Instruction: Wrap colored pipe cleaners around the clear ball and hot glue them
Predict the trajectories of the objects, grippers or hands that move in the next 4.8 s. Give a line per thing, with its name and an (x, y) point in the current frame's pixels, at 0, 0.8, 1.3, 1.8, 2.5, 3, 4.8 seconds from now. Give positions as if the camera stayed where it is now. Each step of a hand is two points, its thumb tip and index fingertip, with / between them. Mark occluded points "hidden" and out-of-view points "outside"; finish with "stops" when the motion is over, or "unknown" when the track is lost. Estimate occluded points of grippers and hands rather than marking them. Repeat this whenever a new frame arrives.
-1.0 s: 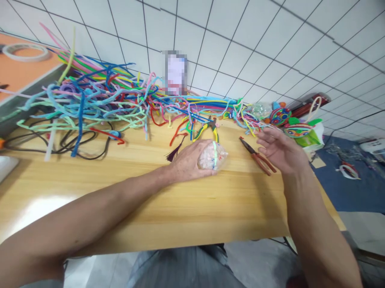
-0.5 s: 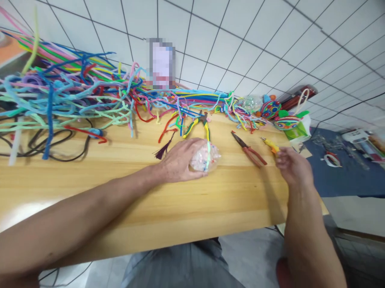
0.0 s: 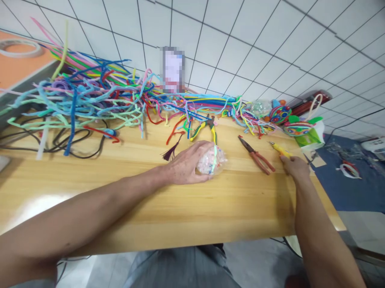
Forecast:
clear plastic ball with green band: (212, 161) (210, 158) (208, 152) (209, 154) stops
yellow hot glue gun: (283, 151) (285, 145) (251, 146) (247, 158) stops
left hand: (210, 177)/(217, 145) (209, 173)/(212, 144) (209, 166)/(211, 138) (209, 166)/(212, 141) stops

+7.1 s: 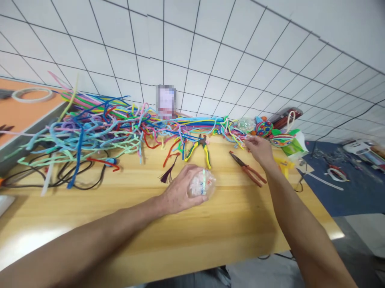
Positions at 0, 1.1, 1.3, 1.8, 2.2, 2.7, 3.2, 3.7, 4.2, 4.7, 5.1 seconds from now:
clear plastic ball with green band: (203, 184) (203, 182) (202, 182) (200, 182) (201, 182) (200, 184) (202, 188) (195, 197) stops
light blue pipe cleaner: hidden hidden hidden hidden (130, 106) (158, 115) (189, 119) (183, 151) (178, 153) (177, 151) (177, 149)
pink pipe cleaner: hidden hidden hidden hidden (121, 70) (133, 93) (145, 116) (157, 138) (155, 140) (156, 139) (163, 137)
left hand: (205, 197)/(204, 170) (211, 201)/(206, 168) (212, 201)/(206, 168) (211, 200)/(206, 165) (212, 201)/(206, 166) (212, 208)/(205, 164) (209, 210)/(206, 171) (177, 156)/(183, 155) (173, 149)/(174, 161) (174, 149)/(178, 149) (182, 152)/(182, 156)
right hand: (245, 142)/(244, 143) (178, 133)/(176, 132) (160, 124)/(160, 118) (129, 127)/(118, 122) (136, 100)/(134, 102) (168, 102)/(161, 102) (202, 114)/(200, 110) (199, 151)/(197, 153) (196, 157)/(197, 164) (191, 163)/(189, 167) (187, 166)/(186, 169)

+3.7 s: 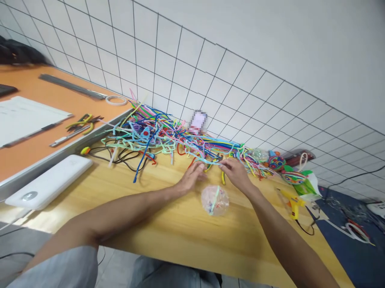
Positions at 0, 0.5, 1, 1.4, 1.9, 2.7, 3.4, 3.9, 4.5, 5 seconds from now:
light blue pipe cleaner: (208, 162) (203, 162) (203, 160) (204, 159) (206, 157) (210, 163) (216, 163) (218, 166) (222, 164) (225, 160)
pink pipe cleaner: (191, 147) (189, 149) (191, 147) (196, 147) (196, 146) (198, 152) (185, 126) stops
left hand: (204, 164)/(206, 165) (201, 158)/(198, 168) (203, 158)/(203, 159) (210, 161)/(207, 165) (203, 149)/(200, 158) (197, 140)/(195, 145) (201, 145)/(188, 153) (213, 167)/(209, 173) (211, 169)/(203, 175) (204, 160)/(201, 164)
right hand: (220, 165)/(217, 166) (216, 169)/(215, 175) (211, 173)/(208, 176) (209, 174)/(206, 177) (215, 166)/(213, 171) (223, 174)/(223, 179) (229, 173)/(228, 179) (224, 167)/(223, 172) (234, 161)/(233, 163) (243, 161)/(240, 162)

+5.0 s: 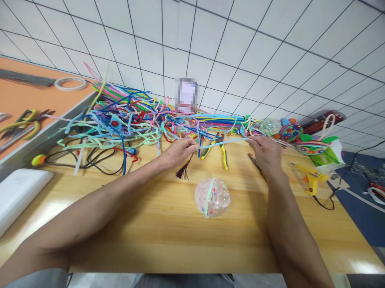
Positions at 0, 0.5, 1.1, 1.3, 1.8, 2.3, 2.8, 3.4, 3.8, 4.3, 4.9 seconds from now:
clear plastic ball with green band: (212, 198) (212, 198) (212, 198) (212, 198) (212, 198) (212, 198) (212, 198) (212, 198) (216, 198) (224, 187) (223, 186)
light blue pipe cleaner: (226, 142) (228, 143) (224, 131) (226, 139) (251, 144) (253, 145) (261, 146) (256, 144) (261, 180) (262, 172) (257, 167)
left hand: (197, 147)/(195, 152) (200, 147)/(196, 153) (196, 140)/(192, 145) (204, 146)/(202, 152) (213, 161)/(207, 168) (214, 161)/(204, 170) (211, 160)/(205, 169) (220, 174)/(212, 170) (213, 229)/(225, 189) (224, 203)/(229, 175) (226, 203)/(231, 180)
right hand: (249, 140)/(245, 141) (255, 139)/(250, 141) (246, 141)/(247, 137) (227, 147)/(223, 149) (233, 144)/(225, 149) (216, 152)/(216, 152) (216, 151)/(216, 155) (221, 155)/(224, 158) (231, 197)/(231, 196) (234, 187)/(232, 187) (229, 185)/(226, 183)

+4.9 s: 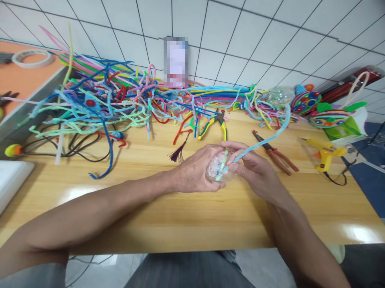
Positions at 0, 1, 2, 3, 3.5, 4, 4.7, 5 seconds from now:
clear plastic ball with green band: (221, 166) (223, 168) (224, 171) (219, 168) (211, 153) stops
red-handled needle-nose pliers: (274, 152) (274, 152) (274, 152) (274, 152) (268, 146) (262, 151) (235, 170) (238, 170)
light blue pipe cleaner: (262, 142) (269, 145) (259, 143) (238, 146) (212, 130) stops
left hand: (225, 184)/(231, 160) (223, 172)/(232, 156) (224, 177)/(234, 157) (220, 174)/(224, 154) (210, 152)/(208, 136) (210, 147)/(209, 134) stops
right hand: (228, 165)/(225, 163) (226, 166)/(223, 164) (225, 165)/(224, 159) (222, 167)/(223, 153) (266, 150)/(271, 144) (260, 162)/(260, 145) (244, 179)/(238, 164) (246, 179)/(240, 163)

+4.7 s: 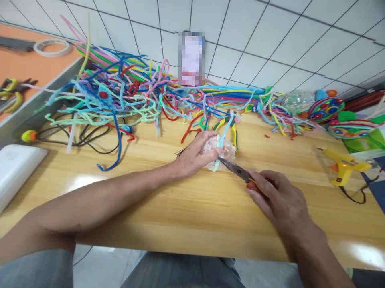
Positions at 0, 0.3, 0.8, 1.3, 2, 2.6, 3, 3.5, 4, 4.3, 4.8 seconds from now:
red-handled needle-nose pliers: (245, 176) (249, 176) (248, 175) (247, 176) (250, 176) (246, 177) (250, 177) (247, 176) (260, 163) (271, 155) (274, 164)
light blue pipe cleaner: (226, 132) (226, 131) (227, 130) (227, 130) (227, 130) (227, 130) (227, 129) (228, 130) (230, 132) (234, 135) (232, 132)
left hand: (220, 151)/(221, 136) (221, 150)/(221, 136) (222, 152)/(221, 137) (222, 152)/(221, 137) (222, 152)/(220, 137) (221, 152)/(219, 136) (222, 152)/(219, 136) (222, 153)/(220, 137) (222, 157)/(223, 138) (222, 161)/(225, 141) (222, 161)/(224, 141)
right hand: (253, 186)/(248, 170) (256, 187)/(251, 169) (255, 186)/(248, 171) (254, 186)/(248, 172) (256, 186)/(254, 173) (254, 186)/(252, 174) (255, 186)/(253, 172) (253, 186)/(249, 174) (261, 175)/(260, 161) (267, 160)/(269, 155) (231, 170)/(235, 147)

